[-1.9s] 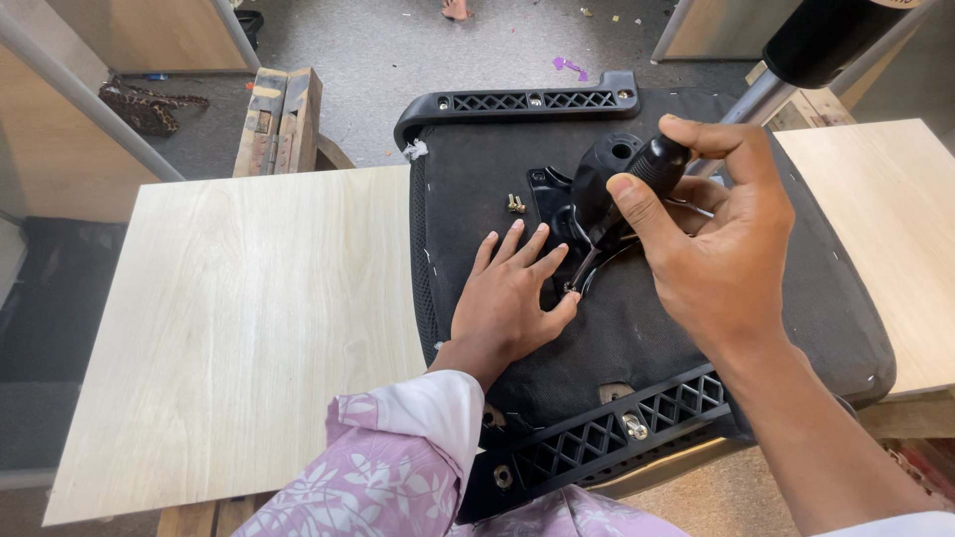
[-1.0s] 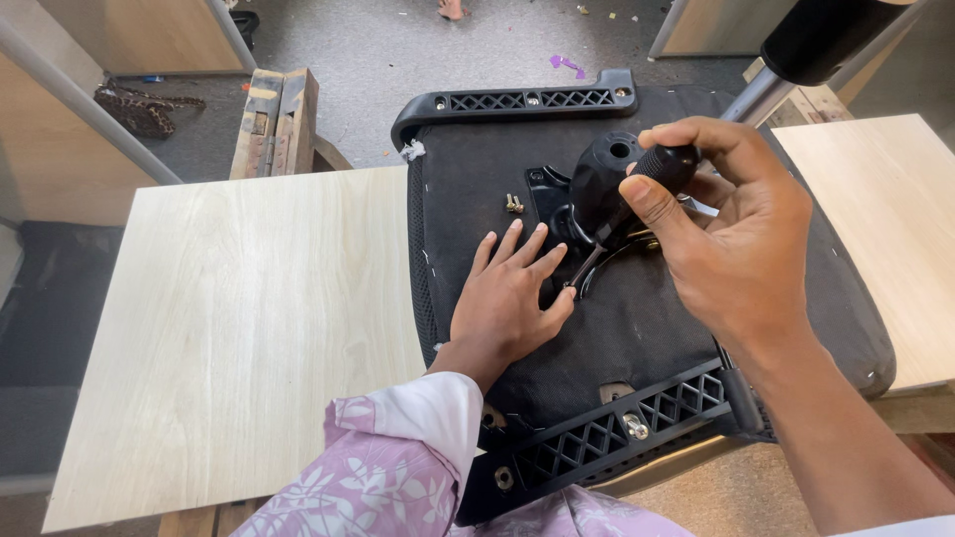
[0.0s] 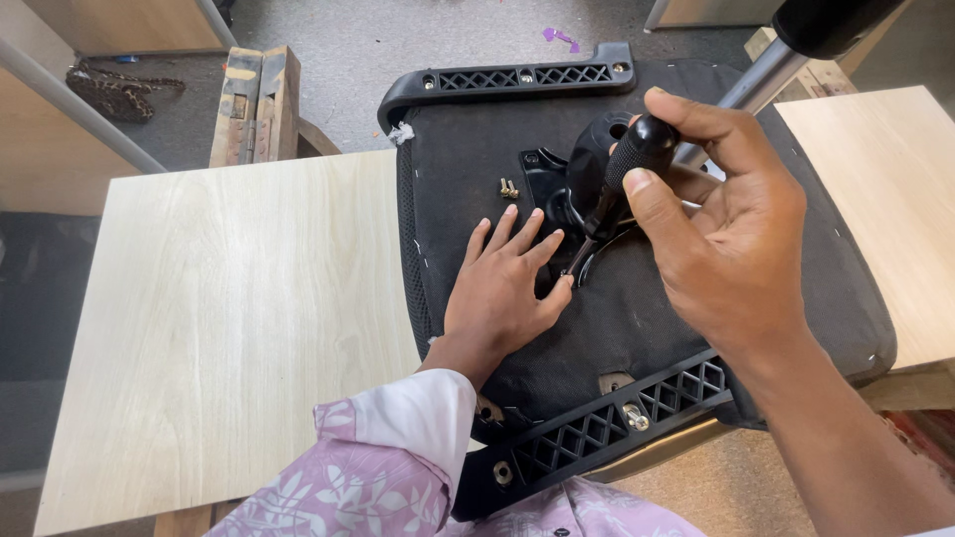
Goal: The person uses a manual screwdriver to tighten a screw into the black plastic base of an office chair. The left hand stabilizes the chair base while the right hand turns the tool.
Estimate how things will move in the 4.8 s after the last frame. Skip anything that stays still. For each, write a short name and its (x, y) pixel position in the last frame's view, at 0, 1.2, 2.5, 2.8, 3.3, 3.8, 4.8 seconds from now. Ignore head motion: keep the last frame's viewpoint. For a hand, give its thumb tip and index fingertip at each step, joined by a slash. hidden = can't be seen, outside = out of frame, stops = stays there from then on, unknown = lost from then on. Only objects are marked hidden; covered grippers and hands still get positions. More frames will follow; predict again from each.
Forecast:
black-handled screwdriver: (619, 183) (644, 191) (619, 164) (638, 159) (632, 149) (635, 174) (635, 159)
left hand: (568, 281)/(557, 234) (565, 275)/(558, 227) (568, 267)/(555, 260) (566, 267)/(555, 259) (571, 273)/(564, 230) stops
right hand: (638, 181)/(652, 111) (628, 196)/(694, 127) (632, 164)/(655, 94) (636, 141)/(691, 99) (648, 145)/(663, 63) (632, 182)/(650, 109) (633, 155)/(669, 86)

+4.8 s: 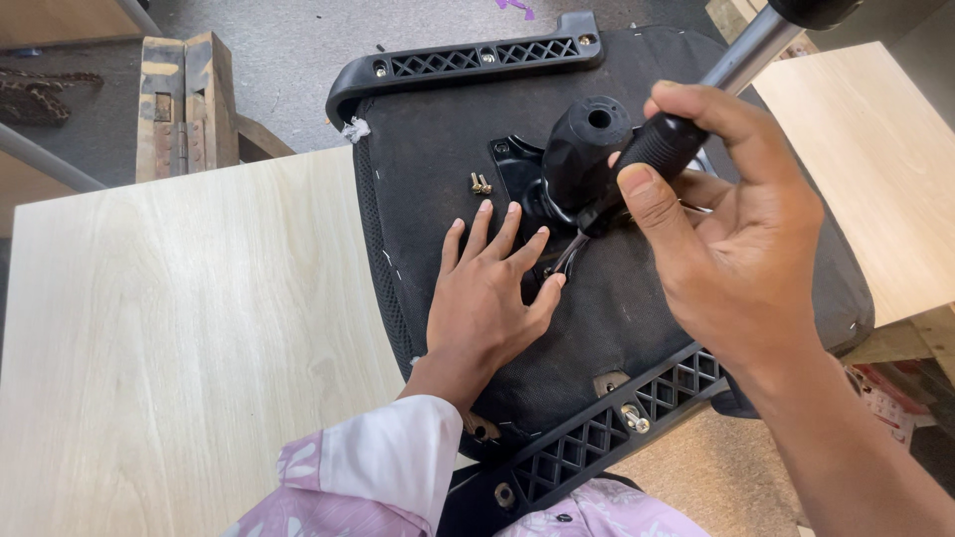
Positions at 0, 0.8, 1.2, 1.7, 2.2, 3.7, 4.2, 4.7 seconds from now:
black-handled screwdriver: (628, 178) (625, 177) (627, 181) (628, 178) (636, 173) (601, 184) (608, 182) (597, 192)
right hand: (626, 174)/(663, 96) (652, 184)/(662, 97) (624, 181)/(664, 110) (642, 178)/(674, 105) (633, 142)/(696, 87) (614, 168)/(618, 110) (605, 150)/(618, 82) (600, 187)/(607, 111)

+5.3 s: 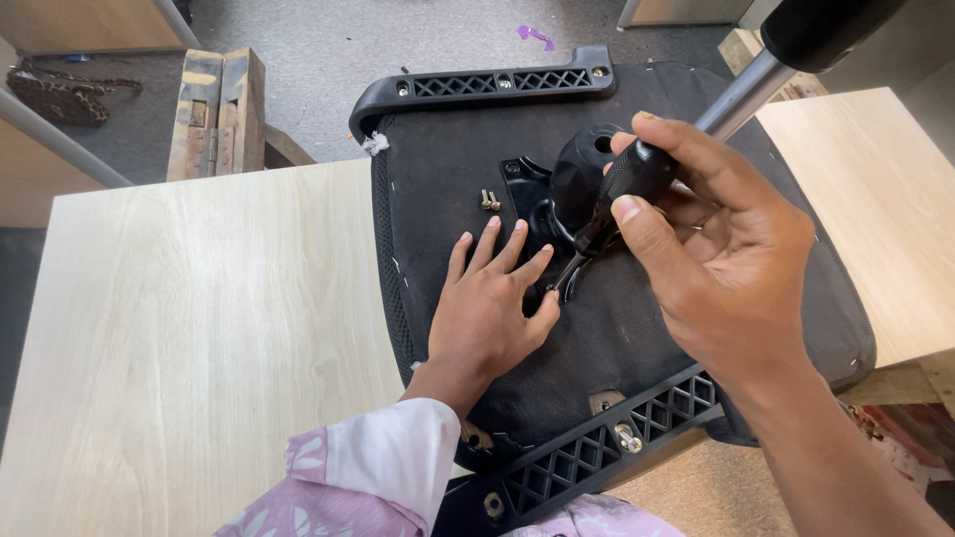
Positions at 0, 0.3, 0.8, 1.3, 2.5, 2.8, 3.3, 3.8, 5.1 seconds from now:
black-handled screwdriver: (613, 204) (635, 204) (626, 205) (609, 200) (608, 206) (619, 213) (642, 220) (639, 210) (639, 203)
right hand: (619, 200)/(639, 116) (649, 209)/(687, 123) (633, 195)/(667, 146) (630, 190)/(647, 130) (629, 204)/(659, 138) (616, 204)/(653, 146) (635, 200)/(708, 152) (669, 197)/(694, 145) (669, 191)/(702, 138)

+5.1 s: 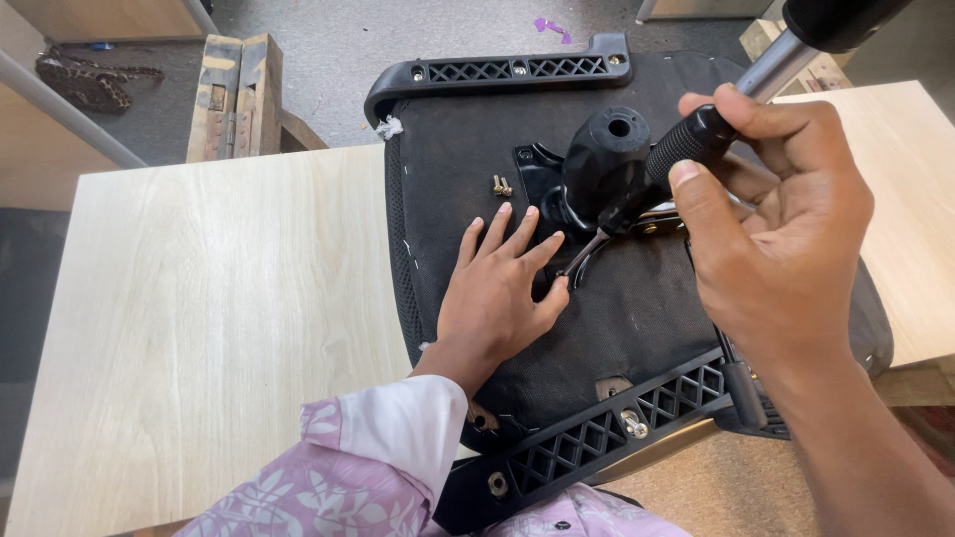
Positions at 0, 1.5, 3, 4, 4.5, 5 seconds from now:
black-handled screwdriver: (652, 180) (644, 177) (619, 179) (616, 179) (627, 176) (624, 179)
right hand: (683, 168)/(719, 113) (654, 144)/(707, 109) (621, 157)/(656, 117) (615, 158)/(668, 101) (613, 145)/(671, 97) (632, 183)/(675, 112)

